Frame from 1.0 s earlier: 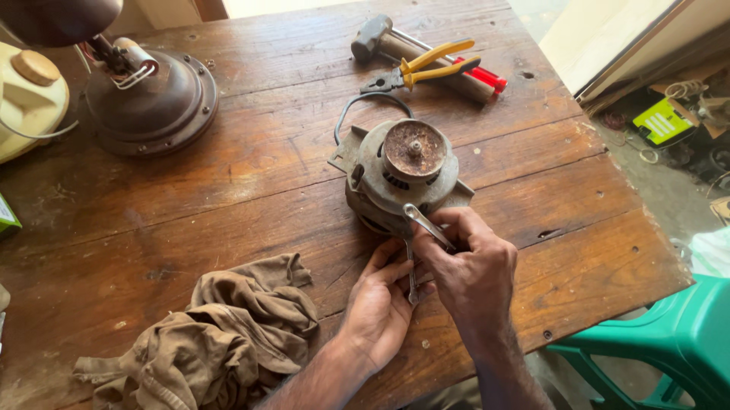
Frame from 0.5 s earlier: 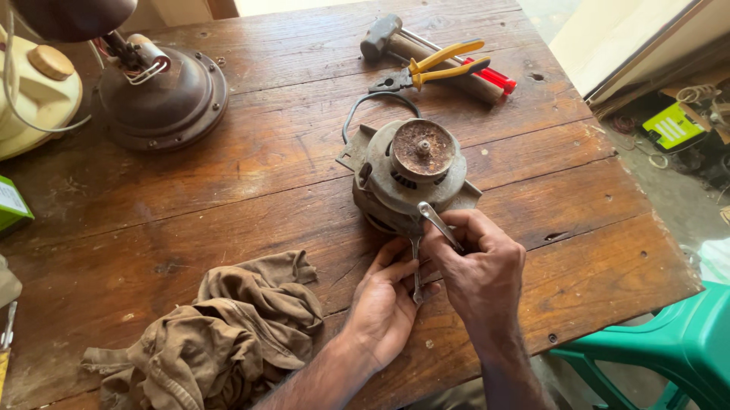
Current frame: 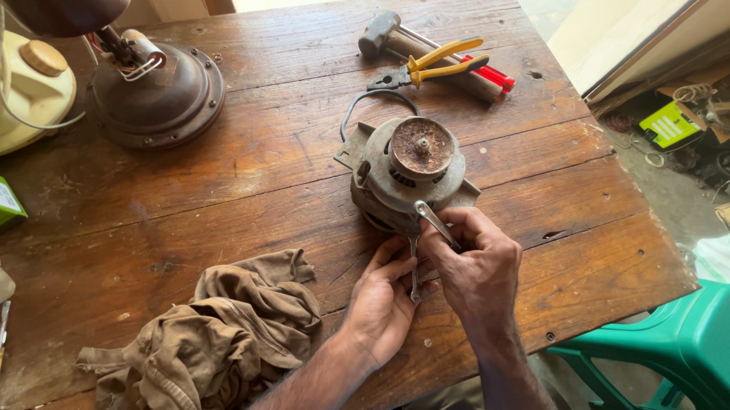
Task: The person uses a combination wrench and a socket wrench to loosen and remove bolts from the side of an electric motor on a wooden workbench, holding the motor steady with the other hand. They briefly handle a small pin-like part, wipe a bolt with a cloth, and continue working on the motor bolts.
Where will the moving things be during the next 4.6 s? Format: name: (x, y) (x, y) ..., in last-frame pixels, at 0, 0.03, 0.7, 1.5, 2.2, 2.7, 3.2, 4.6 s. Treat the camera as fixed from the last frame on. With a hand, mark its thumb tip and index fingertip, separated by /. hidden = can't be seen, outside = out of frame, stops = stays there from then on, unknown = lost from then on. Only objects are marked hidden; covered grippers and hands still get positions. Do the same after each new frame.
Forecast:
silver ring-end combination wrench: (438, 224) (437, 224) (436, 224) (434, 225) (434, 226) (434, 231) (434, 235) (433, 238)

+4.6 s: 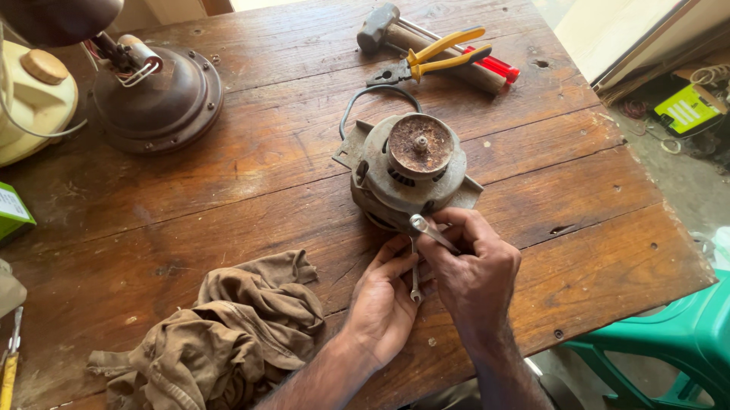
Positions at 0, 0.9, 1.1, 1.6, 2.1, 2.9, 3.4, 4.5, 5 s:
silver ring-end combination wrench: (436, 236) (438, 237) (439, 234) (443, 231) (454, 234) (495, 237) (492, 238) (437, 239) (434, 239)
left hand: (409, 253)/(413, 230) (409, 252)/(415, 230) (411, 253)/(414, 230) (411, 254)/(414, 230) (412, 253)/(415, 230) (414, 261)/(411, 238) (416, 269)/(411, 242) (421, 265)/(420, 246) (419, 262)/(419, 247)
right hand: (424, 229)/(435, 214) (422, 228)/(435, 213) (426, 229)/(439, 214) (432, 222)/(446, 208) (440, 226)/(452, 210) (477, 226)/(487, 217) (474, 232)/(479, 221) (420, 237)/(434, 209) (425, 240)/(433, 209)

